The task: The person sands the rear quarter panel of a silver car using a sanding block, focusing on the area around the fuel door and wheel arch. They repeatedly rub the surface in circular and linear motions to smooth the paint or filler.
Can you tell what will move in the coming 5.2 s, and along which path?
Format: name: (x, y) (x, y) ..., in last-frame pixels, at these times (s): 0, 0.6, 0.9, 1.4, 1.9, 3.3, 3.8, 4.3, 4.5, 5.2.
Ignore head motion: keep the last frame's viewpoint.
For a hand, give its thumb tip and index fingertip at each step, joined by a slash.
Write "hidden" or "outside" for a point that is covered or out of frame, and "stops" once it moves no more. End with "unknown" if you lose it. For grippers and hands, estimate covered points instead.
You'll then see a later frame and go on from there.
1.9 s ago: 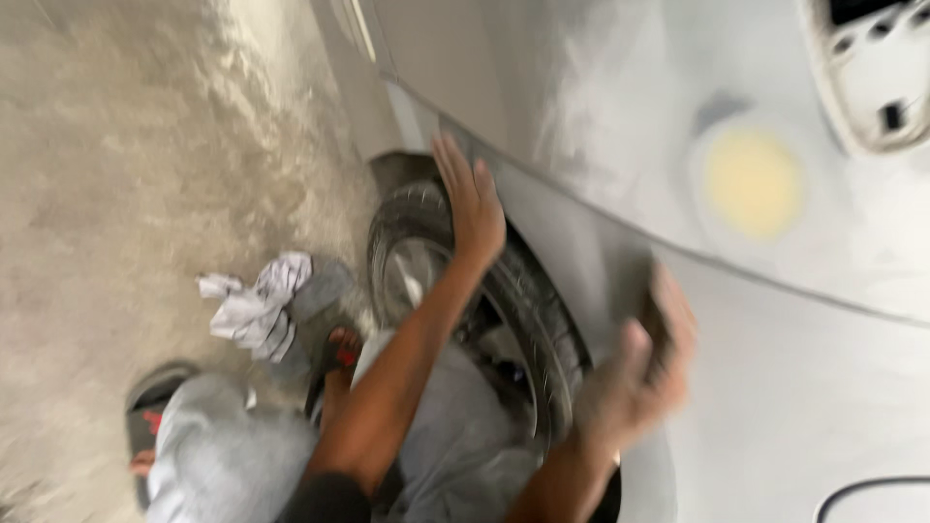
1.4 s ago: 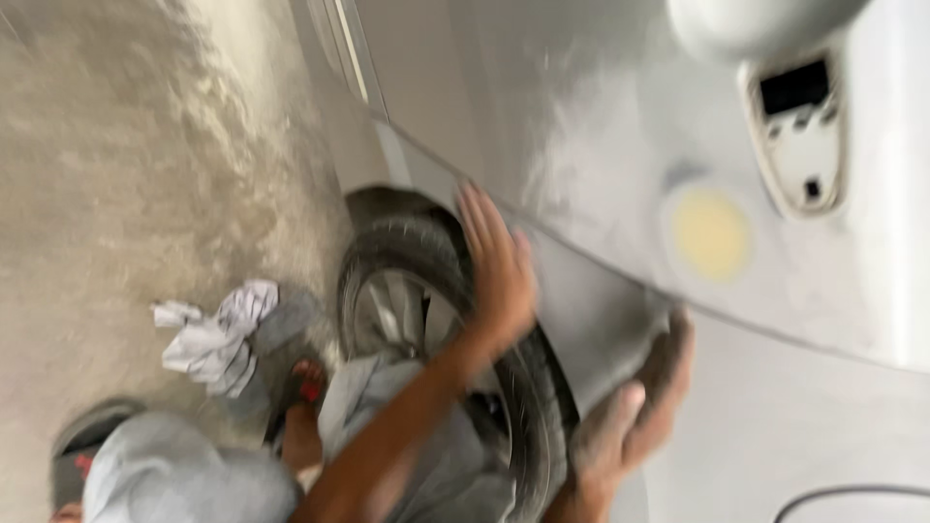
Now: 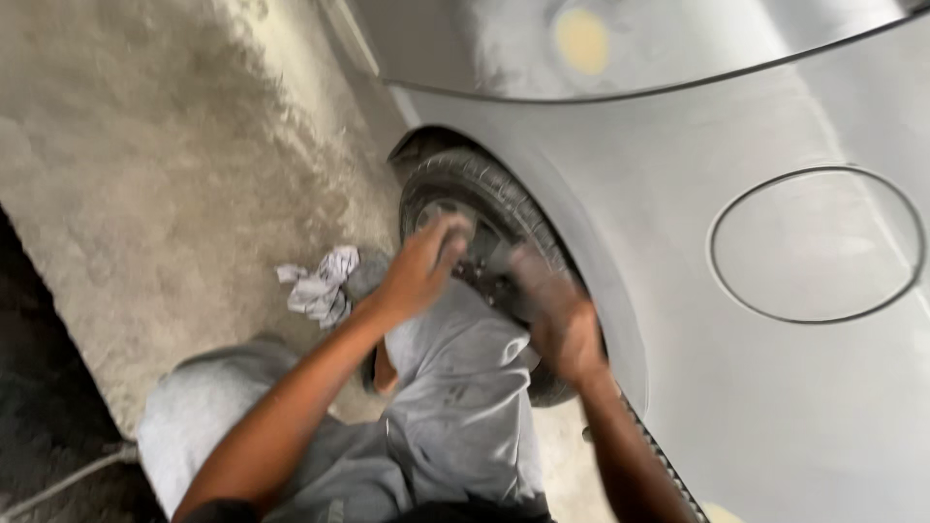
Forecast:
grey sandpaper sheet: (497, 259) (416, 101) (441, 112) (425, 102) (431, 111) (447, 124) (439, 120) (444, 123) (431, 114) (479, 141)
left hand: (458, 241)/(463, 232) (392, 149)/(392, 129) (387, 146)/(388, 129) (395, 146)/(399, 134) (385, 154)/(388, 142) (365, 156)/(355, 143) (388, 153)/(378, 143) (380, 158)/(370, 147) (371, 165)/(360, 155) (341, 166)/(327, 158)
right hand: (541, 291)/(518, 257) (412, 123)/(404, 95) (432, 143)/(418, 106) (430, 137)/(414, 102) (435, 151)/(426, 113) (457, 169)/(451, 140) (441, 147)/(432, 120) (437, 133)/(422, 101) (432, 129)/(421, 100) (473, 176)/(469, 156)

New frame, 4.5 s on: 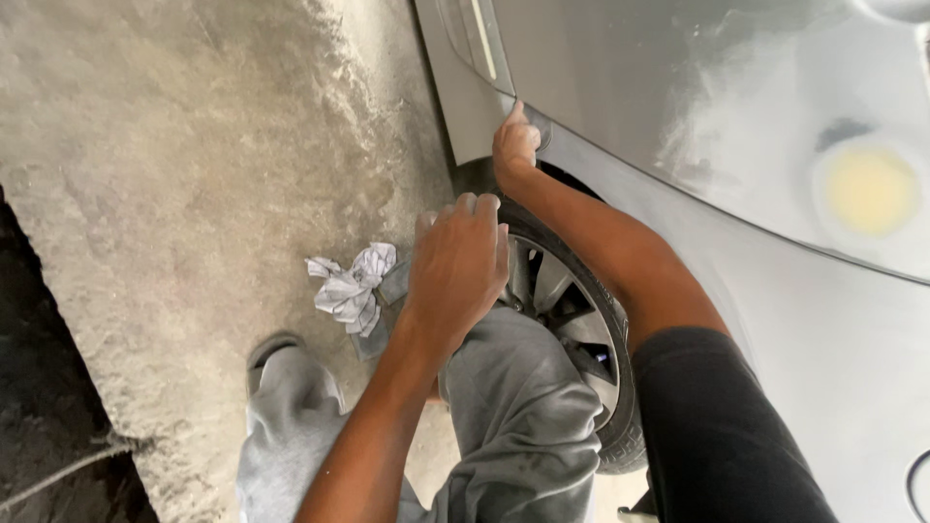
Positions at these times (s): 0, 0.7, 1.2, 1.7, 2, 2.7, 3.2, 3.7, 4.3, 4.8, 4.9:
grey sandpaper sheet: (533, 128) (584, 175) (636, 247) (531, 126) (705, 249) (712, 255) (584, 164) (622, 183) (823, 295) outside outside
left hand: (505, 230)/(491, 212) (471, 229)/(453, 211) (517, 237)/(497, 221) (532, 237)/(515, 225) (518, 236)/(500, 224) (481, 236)/(464, 224) (508, 254)/(486, 238) (520, 263)/(501, 251) (507, 268)/(485, 249) (495, 270)/(472, 254) (497, 273)/(474, 259)
right hand: (531, 146)/(525, 107) (568, 214)/(565, 186) (620, 314)/(614, 264) (531, 167)/(526, 122) (684, 304)/(670, 244) (693, 305)/(681, 245) (574, 208)/(575, 161) (606, 229)/(612, 182) (784, 330)/(798, 274) outside (880, 368)/(900, 316)

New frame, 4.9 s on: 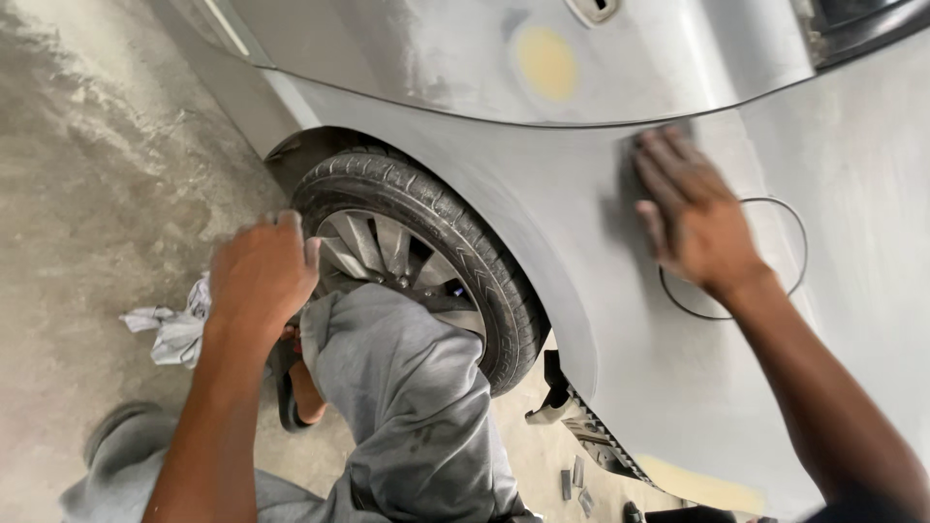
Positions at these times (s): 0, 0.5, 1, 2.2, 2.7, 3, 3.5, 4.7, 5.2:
grey sandpaper sheet: (657, 157) (591, 175) hidden (712, 310) (681, 339) (731, 363) (726, 362) (728, 275) (710, 253)
left hand: (315, 241)/(287, 235) (314, 235)/(290, 232) (432, 291)/(428, 261) (273, 281)/(276, 284) (238, 275)/(240, 286) (263, 280)/(267, 283) (358, 286)/(350, 279) (623, 321)/(647, 287) (676, 282)/(745, 235)
right hand: (635, 201)/(634, 155) (598, 220)/(587, 179) (540, 404)/(531, 361) (645, 343)/(661, 306) (675, 338)/(725, 325) (744, 327)/(753, 345) (723, 308)/(738, 320) (699, 306)/(765, 269) (736, 372)/(783, 377)

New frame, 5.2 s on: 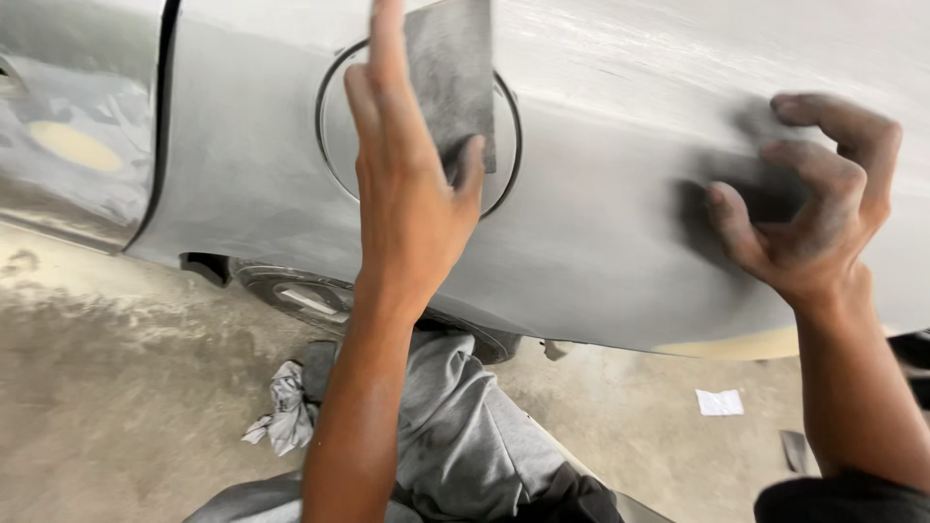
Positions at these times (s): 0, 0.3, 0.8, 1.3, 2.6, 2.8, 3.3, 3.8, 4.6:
grey sandpaper sheet: (448, 87) (404, 98) (409, 63) (400, 62) (412, 145) (396, 51) (401, 120) (362, 186) (423, 325)
left hand: (487, 142)/(411, 38) (485, 154)/(465, 105) (500, 167)/(479, 92) (501, 131)/(477, 69) (509, 156)/(476, 92) (503, 144)/(462, 87) (491, 168)/(456, 112) (460, 182)/(416, 135) (436, 380)/(415, 352)
right hand: (707, 174)/(773, 134) (680, 204)/(712, 179) (685, 203)/(716, 175) (684, 212)/(724, 185) (690, 207)/(724, 181) (686, 205)/(721, 179) (691, 214)/(727, 184) (702, 223)/(737, 192) (444, 421)/(423, 353)

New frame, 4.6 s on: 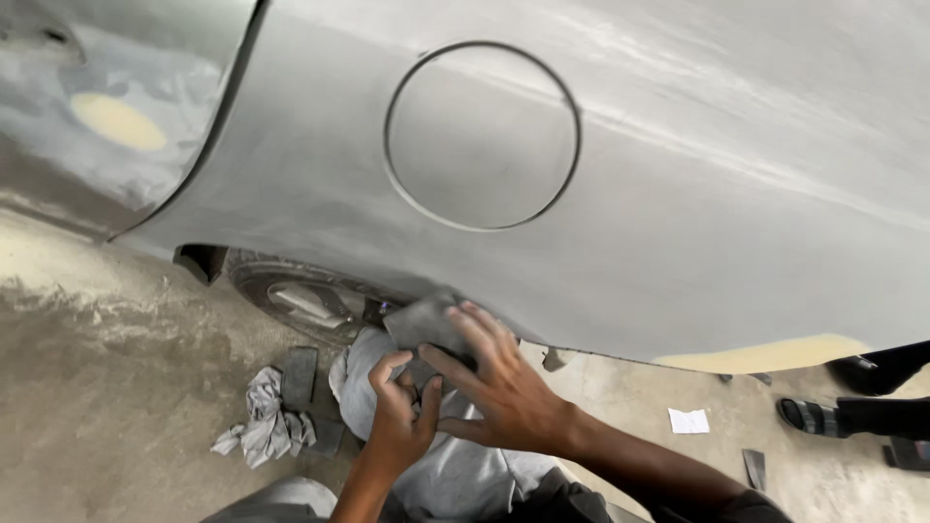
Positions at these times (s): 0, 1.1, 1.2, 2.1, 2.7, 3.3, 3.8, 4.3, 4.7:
grey sandpaper sheet: (433, 331) (494, 120) (485, 112) (551, 143) (522, 158) (507, 144) (545, 161) (499, 133) (517, 147)
left hand: (442, 383)/(423, 357) (346, 378)/(334, 342) (338, 376)/(329, 342) (355, 332)/(354, 312) (348, 326)/(353, 310) (350, 316)/(356, 303) (339, 328)/(346, 314) (334, 335)/(338, 320) (347, 323)/(349, 306)
right hand: (450, 423)/(435, 357) (496, 171)/(468, 96) (521, 160)/(476, 102) (582, 149)/(533, 114) (570, 205)/(506, 123) (549, 193)/(490, 106) (555, 198)/(501, 117) (550, 182)/(490, 104) (575, 209)/(509, 109)

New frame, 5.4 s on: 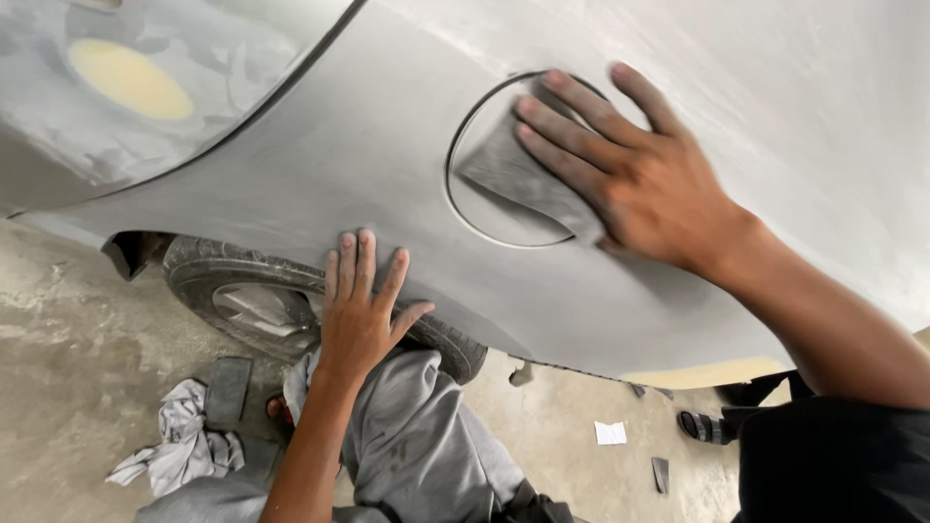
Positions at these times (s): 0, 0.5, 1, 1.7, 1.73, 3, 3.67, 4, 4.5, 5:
grey sandpaper sheet: (530, 171) (564, 174) (493, 175) (482, 194) (487, 191) (446, 328) (449, 344) (432, 338) (532, 147) (521, 153)
left hand: (431, 308)/(404, 246) (414, 316)/(386, 260) (413, 321)/(387, 269) (396, 315)/(387, 271) (396, 315)/(387, 271) (419, 348)/(419, 324) (437, 381)/(436, 344) (432, 354)/(422, 355) (398, 339)/(405, 327) (367, 332)/(384, 328)
right hand: (583, 238)/(529, 134) (589, 209)/(536, 135) (544, 190)/(514, 120) (517, 194)/(491, 132) (512, 200)/(490, 132) (446, 373)/(417, 301) (446, 399)/(428, 327) (444, 385)/(422, 331) (529, 180)/(522, 119) (521, 186)/(492, 122)

